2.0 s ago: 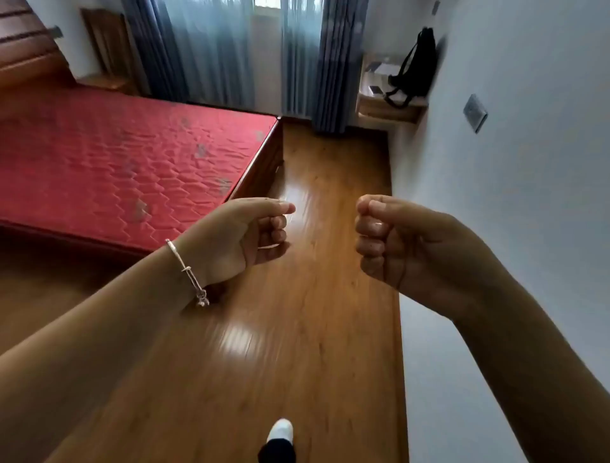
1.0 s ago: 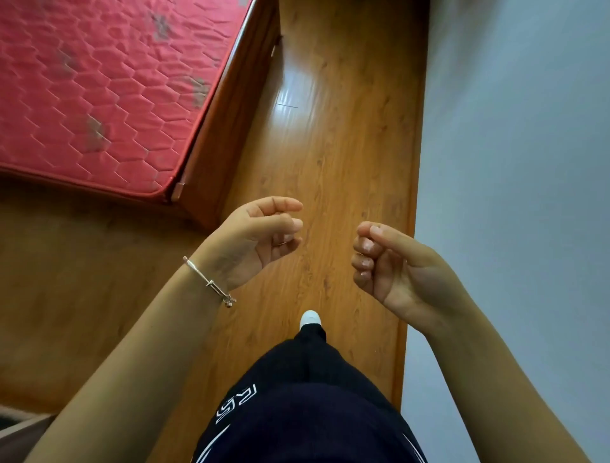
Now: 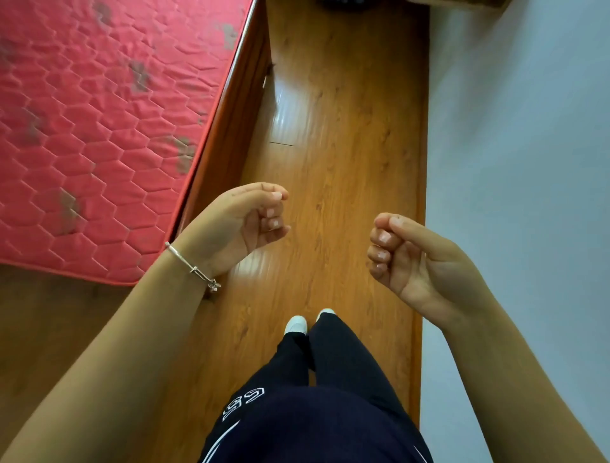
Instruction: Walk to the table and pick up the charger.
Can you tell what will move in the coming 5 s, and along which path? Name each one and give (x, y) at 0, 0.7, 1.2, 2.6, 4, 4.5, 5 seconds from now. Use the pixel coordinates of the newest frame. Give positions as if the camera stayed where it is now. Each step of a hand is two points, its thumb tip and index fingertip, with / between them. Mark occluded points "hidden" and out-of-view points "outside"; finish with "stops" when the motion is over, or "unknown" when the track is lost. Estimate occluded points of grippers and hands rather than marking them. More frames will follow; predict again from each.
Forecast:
left hand: (282, 198)/(287, 196) (342, 20)/(350, 17) outside outside outside outside outside
right hand: (389, 218)/(379, 224) (442, 22)/(437, 21) outside outside outside outside outside

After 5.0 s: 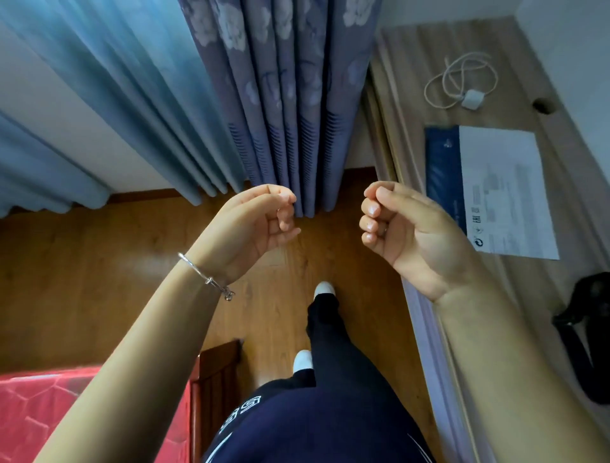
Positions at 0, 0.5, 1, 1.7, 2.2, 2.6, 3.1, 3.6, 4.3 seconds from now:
left hand: (291, 198)/(296, 201) (338, 68)/(346, 64) (402, 16)/(405, 11) (477, 17)/(479, 8) (469, 49)/(474, 42) (472, 77)/(459, 74) (451, 78)/(457, 70) (474, 89)/(463, 92) (472, 88)/(470, 85)
right hand: (374, 193)/(367, 193) (415, 41)/(404, 41) outside (524, 23)/(521, 13) (504, 73)/(504, 69) (480, 100)/(476, 96) (490, 87)/(475, 105) (499, 93)/(481, 99) (505, 96)/(484, 99)

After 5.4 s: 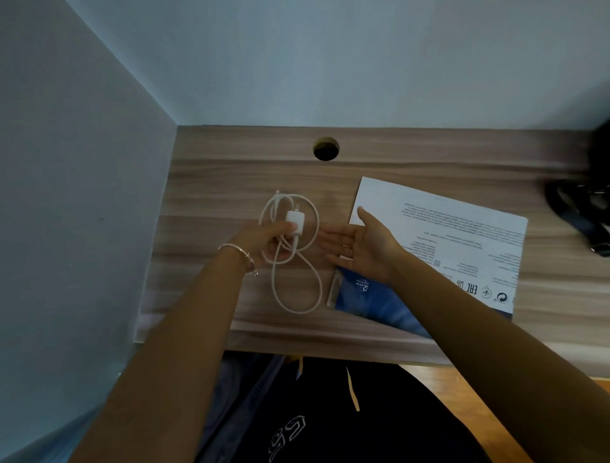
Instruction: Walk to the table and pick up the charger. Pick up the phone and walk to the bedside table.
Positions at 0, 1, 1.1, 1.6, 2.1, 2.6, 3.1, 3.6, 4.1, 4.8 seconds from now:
white charger with cable: (293, 239) (296, 235) (296, 233) (297, 230) (299, 231) (305, 235) (307, 230) (310, 234) (411, 238) outside
left hand: (295, 229)/(295, 230) (298, 223)/(303, 218) (298, 220)/(304, 215) (299, 216)/(309, 210) (302, 217)/(311, 210) (305, 221)/(314, 215) (306, 214)/(318, 211) (315, 221)/(328, 219) (427, 228)/(439, 227) outside
right hand: (354, 208)/(320, 231) (330, 206)/(314, 219) (330, 206)/(313, 222) (338, 204)/(315, 232) (338, 214)/(323, 226) (327, 227)/(325, 229) (326, 245)/(327, 247) (367, 229)/(346, 232) (516, 260)/(475, 253) outside

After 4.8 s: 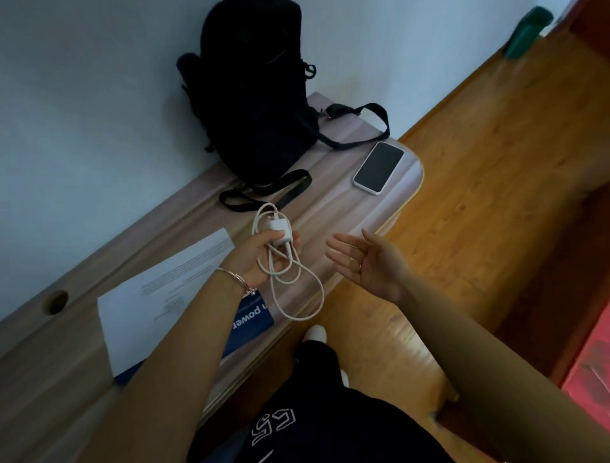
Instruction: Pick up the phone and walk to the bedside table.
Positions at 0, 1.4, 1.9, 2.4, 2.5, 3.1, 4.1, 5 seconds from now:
white charger with cable: (283, 249) (346, 164) (347, 168) (351, 171) (352, 170) (390, 159) (526, 107) (543, 42)
phone in white case: (378, 167) (378, 167) (378, 167) (382, 167) (382, 168) (422, 157) (578, 139) (609, 70)
left hand: (283, 233)/(294, 233) (358, 158)/(355, 157) (362, 160)/(355, 161) (363, 166)/(359, 164) (364, 166)/(360, 163) (404, 154)/(401, 152) (543, 96)/(542, 102) (556, 34)/(558, 38)
right hand: (359, 233)/(334, 239) (414, 158)/(399, 171) (408, 162)/(395, 168) (401, 161)/(396, 160) (401, 160)/(397, 161) (437, 142)/(426, 149) (604, 133)/(583, 137) outside

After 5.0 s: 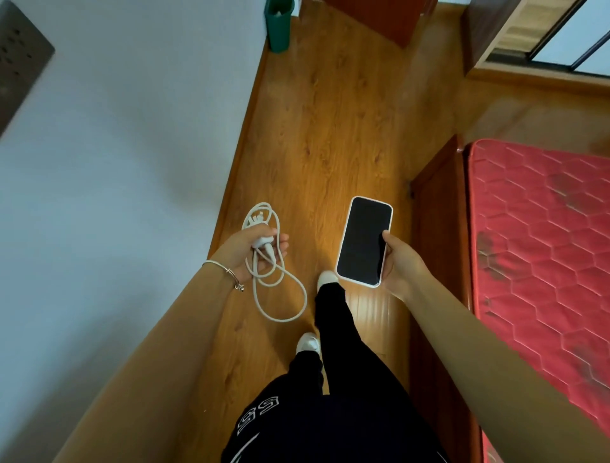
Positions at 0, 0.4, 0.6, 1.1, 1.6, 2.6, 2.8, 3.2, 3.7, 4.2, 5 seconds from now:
white charger with cable: (267, 250) (270, 160) (269, 126) (264, 44) outside outside outside outside outside outside outside
phone in white case: (364, 242) (365, 153) (365, 121) (348, 56) (349, 11) outside outside outside outside outside outside
left hand: (276, 231)/(282, 233) (277, 140)/(282, 142) (275, 108)/(281, 109) (270, 29)/(274, 31) outside outside outside outside outside outside outside
right hand: (380, 235)/(368, 234) (378, 145)/(365, 151) (377, 112)/(365, 120) (359, 47)/(352, 55) outside/(353, 14) outside outside outside outside outside outside

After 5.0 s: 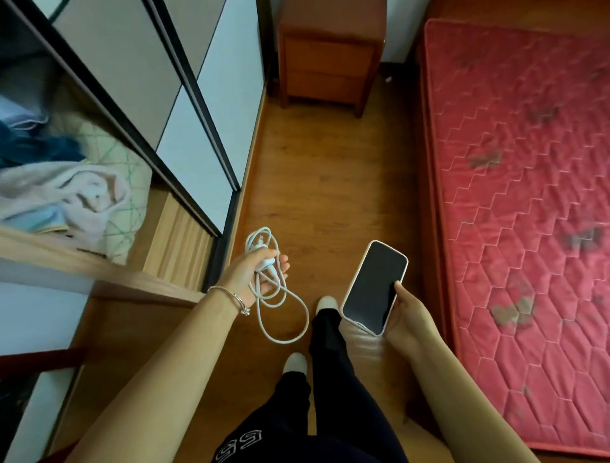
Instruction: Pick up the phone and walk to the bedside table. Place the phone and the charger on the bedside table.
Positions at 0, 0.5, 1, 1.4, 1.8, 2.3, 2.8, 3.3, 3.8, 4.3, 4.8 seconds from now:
white charger with cable: (270, 273) (301, 174) (275, 92) (282, 55) (297, 8) outside outside outside outside (327, 0) (327, 4)
phone in white case: (375, 287) (388, 194) (356, 111) (354, 70) (364, 30) outside outside outside outside (355, 6) (354, 10)
left hand: (277, 253)/(278, 252) (305, 155)/(307, 156) (276, 76)/(279, 79) (284, 40)/(288, 43) outside outside outside outside outside outside (331, 3)/(330, 1)
right hand: (390, 283)/(371, 282) (402, 187)/(387, 190) (368, 104)/(356, 109) (367, 64)/(354, 69) (375, 22)/(364, 31) outside outside outside outside (360, 1)/(357, 9) (359, 4)/(357, 12)

